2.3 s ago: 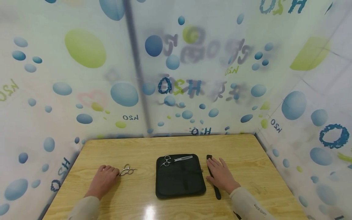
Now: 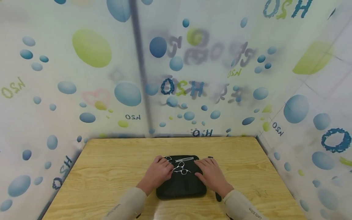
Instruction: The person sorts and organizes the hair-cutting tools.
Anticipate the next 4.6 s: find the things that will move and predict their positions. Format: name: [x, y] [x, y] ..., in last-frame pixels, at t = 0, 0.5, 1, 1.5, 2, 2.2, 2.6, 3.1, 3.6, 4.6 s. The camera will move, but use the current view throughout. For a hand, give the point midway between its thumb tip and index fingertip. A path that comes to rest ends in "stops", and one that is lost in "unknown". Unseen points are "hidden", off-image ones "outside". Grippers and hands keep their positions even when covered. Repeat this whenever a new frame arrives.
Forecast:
silver hair-cutting scissors: [174, 170] [180, 171] [183, 173] [185, 175] [185, 175] [185, 175] [188, 174] [194, 170] [201, 168] [203, 169]
left hand: [168, 169] [175, 170] [179, 172] [181, 173] [181, 174] [181, 174] [175, 171] [159, 171] [156, 180] [158, 184]
right hand: [192, 168] [187, 169] [184, 172] [185, 175] [185, 176] [185, 177] [190, 176] [197, 172] [204, 171] [206, 171]

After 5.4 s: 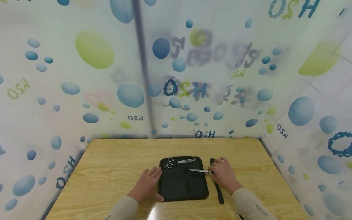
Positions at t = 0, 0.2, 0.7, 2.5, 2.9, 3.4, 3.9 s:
silver hair-cutting scissors: [204, 171] [203, 171] [202, 170] [196, 169] stops
right hand: [207, 172] [206, 171] [204, 170] [199, 169] stops

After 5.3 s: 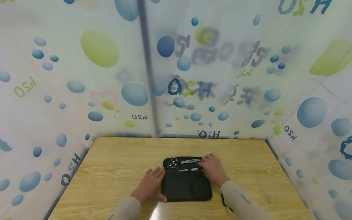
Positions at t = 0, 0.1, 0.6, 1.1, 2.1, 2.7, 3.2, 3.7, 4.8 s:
silver hair-cutting scissors: [195, 169] [195, 169] [195, 170] [195, 169] [192, 169] [191, 169] [188, 170] [187, 170] [185, 171]
right hand: [197, 167] [198, 167] [199, 169] [198, 169] [195, 169] [193, 168] [191, 169] stops

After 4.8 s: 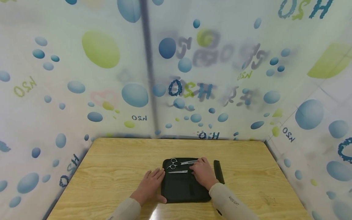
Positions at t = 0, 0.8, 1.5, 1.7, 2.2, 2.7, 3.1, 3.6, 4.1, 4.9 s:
black comb: [220, 177] [220, 177] [220, 177] [220, 177] [220, 177] [220, 177] [220, 177] [220, 177] [220, 177] [227, 184]
right hand: [188, 171] [188, 170] [188, 170] [188, 170] [189, 170] [198, 167] [213, 169] [221, 178] [220, 188] [225, 189]

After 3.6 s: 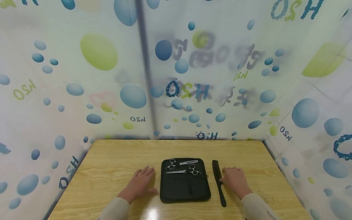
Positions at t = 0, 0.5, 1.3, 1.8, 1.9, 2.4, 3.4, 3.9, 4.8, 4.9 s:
black comb: [219, 183] [219, 183] [221, 180] [223, 181] [223, 181] [223, 179] [221, 172] [212, 170] [194, 179] [193, 180]
right hand: [219, 177] [218, 188] [223, 188] [224, 189] [223, 189] [224, 186] [223, 178] [213, 178] [196, 180] [195, 180]

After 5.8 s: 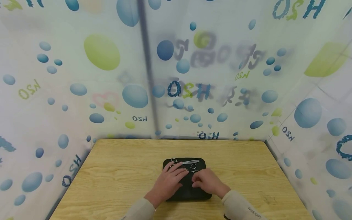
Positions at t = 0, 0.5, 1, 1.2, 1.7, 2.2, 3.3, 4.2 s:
left hand: [183, 179] [182, 181] [177, 179] [172, 179] [163, 180] [161, 183] [163, 186] [166, 187]
right hand: [189, 184] [188, 185] [193, 176] [199, 173] [205, 179] [202, 182] [202, 184] unknown

